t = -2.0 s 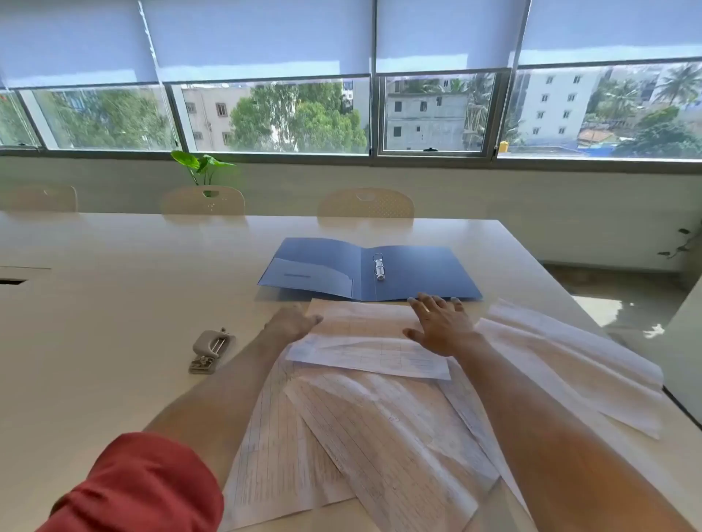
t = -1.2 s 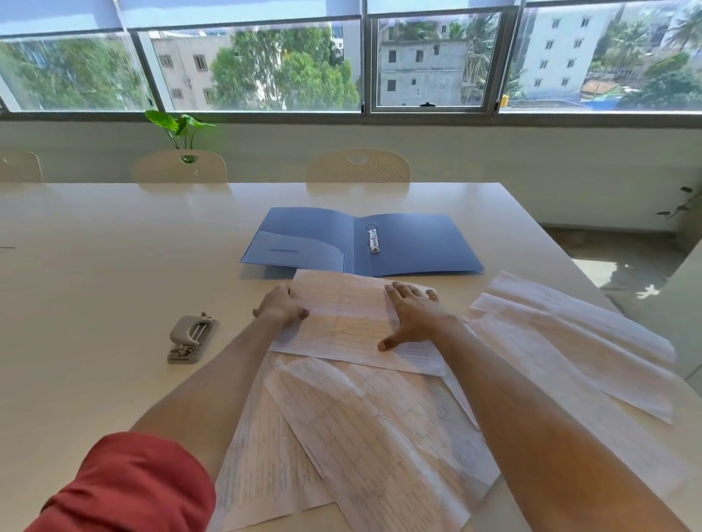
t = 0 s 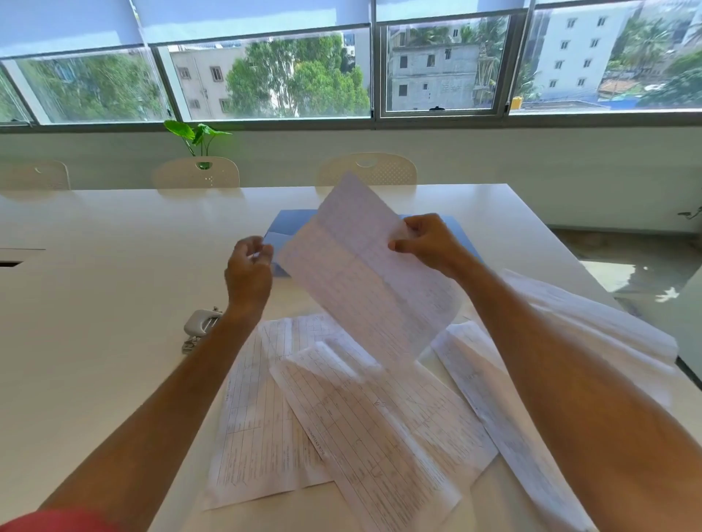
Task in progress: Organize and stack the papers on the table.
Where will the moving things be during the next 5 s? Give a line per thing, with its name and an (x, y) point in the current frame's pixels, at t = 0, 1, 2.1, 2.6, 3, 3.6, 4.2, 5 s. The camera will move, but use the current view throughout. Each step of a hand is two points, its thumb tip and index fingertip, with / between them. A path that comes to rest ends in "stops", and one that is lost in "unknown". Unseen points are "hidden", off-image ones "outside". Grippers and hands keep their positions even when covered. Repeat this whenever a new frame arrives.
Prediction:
stack of written paper sheets: (367, 269) (375, 266) (350, 294) (341, 281) (337, 281) (311, 340) (299, 410) (350, 350)
written paper sheet: (382, 433) (390, 431) (361, 406) hidden hidden hidden hidden hidden
written paper sheet: (263, 417) (263, 417) (263, 417) (263, 417) (263, 417) (263, 417) (255, 427) (248, 437)
left hand: (267, 246)/(263, 240) (330, 386)/(305, 338) (298, 277)/(314, 275) (310, 291)/(305, 278) (306, 293)/(305, 287) (267, 321)/(268, 316) (269, 370)/(236, 333) (261, 359)/(240, 329)
right hand: (388, 244)/(393, 245) (421, 243)/(414, 240) (393, 255)/(395, 245) (376, 271)/(380, 259) (368, 279)/(367, 274) (341, 306)/(340, 295) (320, 364)/(317, 358) (369, 315)/(363, 305)

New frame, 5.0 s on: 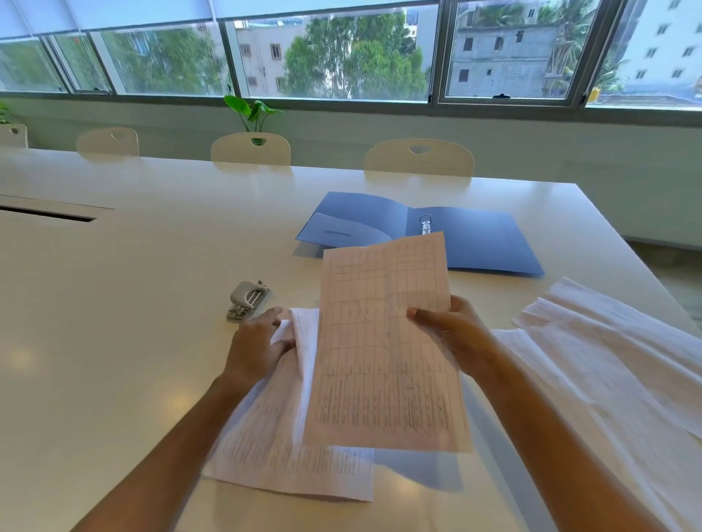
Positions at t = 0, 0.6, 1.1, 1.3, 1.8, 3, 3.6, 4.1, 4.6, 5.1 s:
stack of written paper sheets: (386, 346) (359, 353) (366, 327) (385, 283) (395, 275) (546, 252) (648, 293) (624, 324) (609, 367) (555, 414)
written paper sheet: (283, 417) (258, 440) (351, 455) (391, 398) hidden hidden hidden hidden hidden hidden
written paper sheet: (603, 428) (603, 428) (603, 428) (603, 428) (603, 428) (603, 428) (624, 482) (592, 496) outside (475, 343)
left hand: (296, 343)/(279, 311) (292, 326)/(302, 314) (288, 256)/(316, 257) (337, 273)/(338, 255) (364, 284)/(365, 269) (397, 294)/(409, 310) (490, 374)/(479, 331) (491, 385)/(484, 342) (491, 373)/(476, 344) (464, 356)/(462, 321)
right hand: (409, 312)/(404, 302) (395, 326)/(388, 319) (404, 302)/(415, 280) (418, 262)/(458, 218) (429, 270)/(436, 263) (591, 253)/(591, 272) outside (672, 321)/(672, 319) (676, 374)/(649, 360) (601, 398)/(583, 386)

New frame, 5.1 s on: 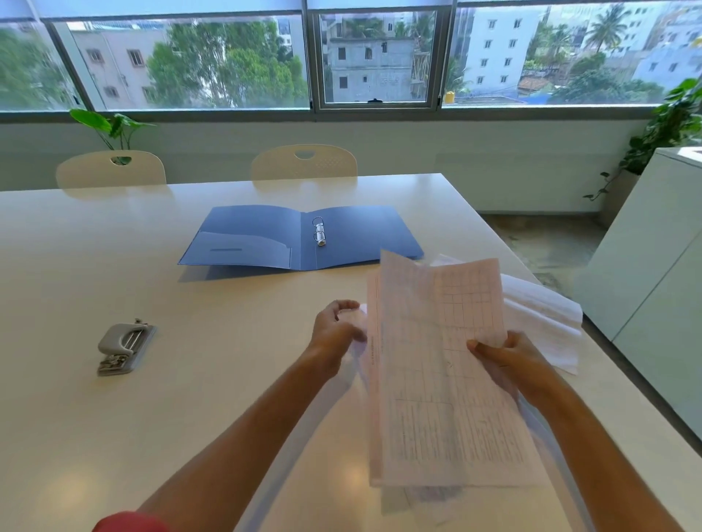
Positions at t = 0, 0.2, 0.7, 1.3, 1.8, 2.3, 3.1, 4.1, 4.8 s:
stack of written paper sheets: (444, 373) (436, 372) (407, 335) (406, 282) (408, 273) (363, 291) (380, 332) (380, 334) (366, 343)
creased written paper sheet: (532, 313) (532, 313) (532, 313) (532, 313) (532, 313) (532, 313) (483, 273) (414, 156) (367, 310)
left hand: (367, 341)/(362, 308) (358, 312)/(362, 291) (359, 295)/(350, 282) (359, 272)/(363, 261) (370, 287)/(373, 279) (345, 290)/(346, 279) (353, 319)/(355, 313) (344, 293)/(346, 303) (341, 314)/(342, 312)
right hand: (471, 349)/(463, 342) (458, 339)/(455, 333) (446, 309)/(453, 277) (439, 283)/(444, 271) (435, 288)/(432, 279) (479, 275)/(484, 272) (470, 295)/(496, 272) (466, 232)/(461, 229) (373, 309)/(411, 289)

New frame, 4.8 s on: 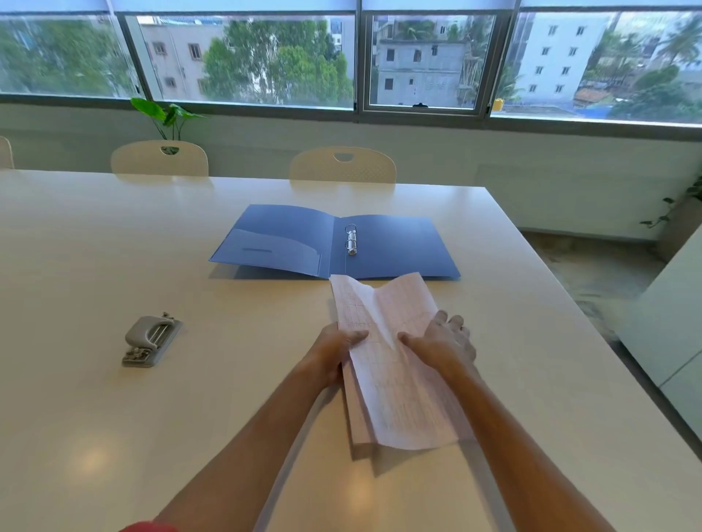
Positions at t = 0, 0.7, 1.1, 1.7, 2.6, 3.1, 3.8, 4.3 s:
stack of written paper sheets: (389, 367) (384, 278) (368, 286) (337, 274) (360, 315) (356, 353) (387, 296) (373, 293)
left hand: (366, 334)/(367, 331) (338, 271)/(340, 280) (339, 301)/(336, 297) (317, 299)/(315, 288) (289, 299)/(288, 284) (293, 325)/(292, 317) (344, 310)/(351, 310) (333, 296)/(340, 286)
right hand: (400, 332)/(443, 315) (418, 296)/(415, 281) (401, 295)/(398, 292) (384, 331)/(381, 317) (427, 310)/(429, 300) (413, 333)/(419, 320) (428, 324)/(428, 319) (476, 322)/(445, 312)

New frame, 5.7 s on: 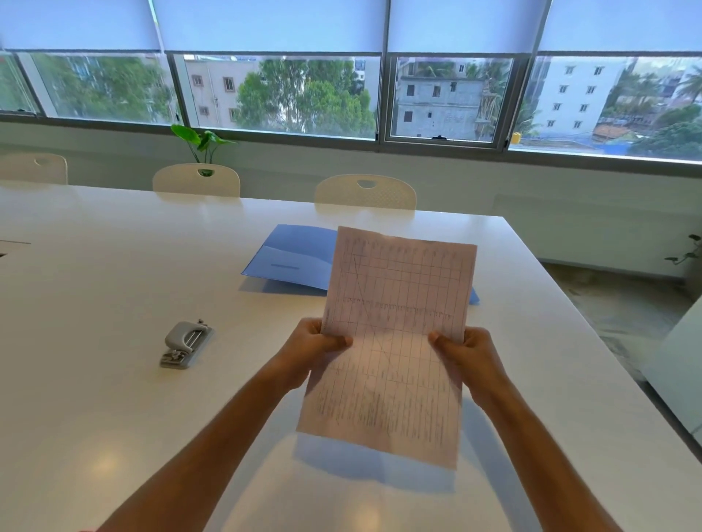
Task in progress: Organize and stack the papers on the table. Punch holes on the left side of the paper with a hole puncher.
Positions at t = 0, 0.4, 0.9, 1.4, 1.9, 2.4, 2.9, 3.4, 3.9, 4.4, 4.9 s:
stack of written paper sheets: (393, 342) (385, 356) (377, 364) (379, 368) (387, 369) (404, 367) (418, 378) (410, 376) (406, 370) (397, 368) (397, 367)
grey metal hole puncher: (185, 342) (185, 342) (186, 342) (187, 342) (199, 343) (287, 343) (332, 356) stops
left hand: (350, 338)/(352, 337) (322, 350)/(326, 353) (208, 322)/(204, 310) (186, 333)/(175, 346) (208, 333)/(200, 336) (288, 341)/(293, 345) (332, 354)/(335, 352) (335, 354)/(340, 352) (340, 357)/(342, 353) (334, 354)/(337, 354) (334, 355)/(337, 354)
right hand: (432, 331)/(425, 337) (423, 344)/(416, 348) (413, 351)/(408, 355) (414, 358)/(409, 360) (420, 359)/(414, 362) (438, 359)/(432, 362) (451, 370)/(445, 371) (445, 365)/(439, 367) (442, 358)/(435, 359) (434, 368)/(431, 366) (432, 364)/(427, 363)

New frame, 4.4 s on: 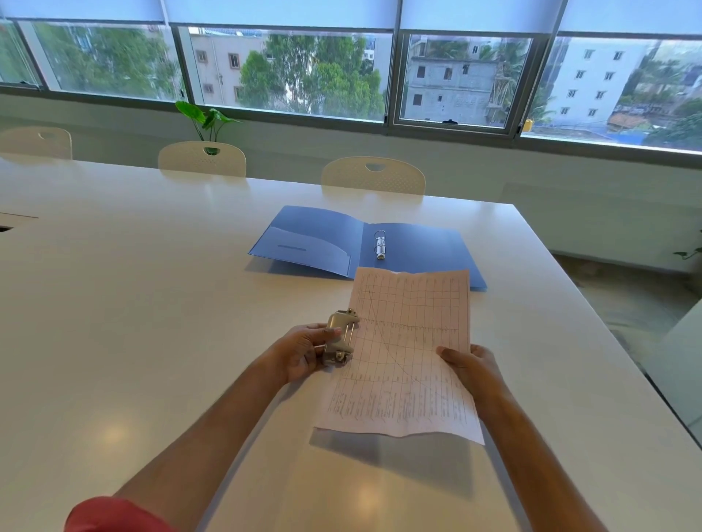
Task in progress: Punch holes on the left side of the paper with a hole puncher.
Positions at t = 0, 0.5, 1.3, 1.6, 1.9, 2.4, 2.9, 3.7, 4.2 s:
grey metal hole puncher: (340, 337) (341, 337) (343, 338) (345, 339) (344, 340) (345, 343) (345, 340) (272, 320) (212, 307)
left hand: (341, 335)/(344, 335) (341, 336)/(344, 336) (343, 338)/(348, 337) (345, 339)/(350, 337) (341, 338)/(349, 337) (342, 341)/(345, 339) (343, 339)/(348, 340) (267, 316)/(274, 314) (212, 297)/(208, 301)

